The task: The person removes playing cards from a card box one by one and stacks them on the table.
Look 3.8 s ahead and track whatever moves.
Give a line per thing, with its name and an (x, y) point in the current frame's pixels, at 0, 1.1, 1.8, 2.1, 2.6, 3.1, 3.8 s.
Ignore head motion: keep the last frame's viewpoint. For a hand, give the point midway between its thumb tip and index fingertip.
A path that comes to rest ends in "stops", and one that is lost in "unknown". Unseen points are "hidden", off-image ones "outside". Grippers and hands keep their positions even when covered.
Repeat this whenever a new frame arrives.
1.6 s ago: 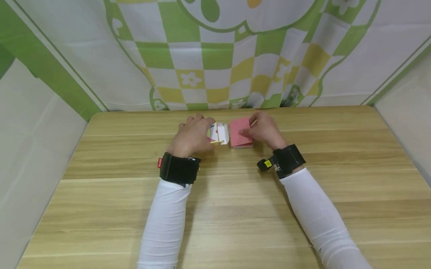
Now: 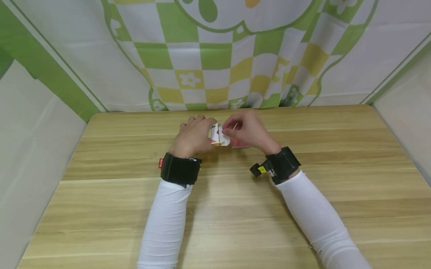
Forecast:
pink-backed playing card: hidden (229, 133) (230, 134) (231, 134) (238, 119) (239, 112) hidden
right hand: (218, 130) (229, 133) (222, 138) (226, 137) (233, 124) (233, 124) unknown

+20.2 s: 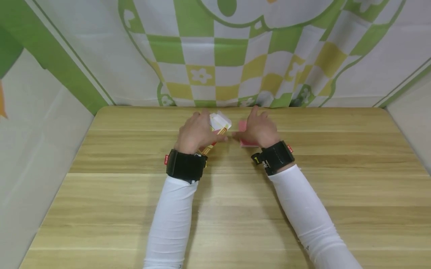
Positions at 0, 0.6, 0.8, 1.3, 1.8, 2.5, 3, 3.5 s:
right hand: (239, 121) (239, 123) (239, 122) (238, 122) (233, 130) (237, 133) (237, 133) unknown

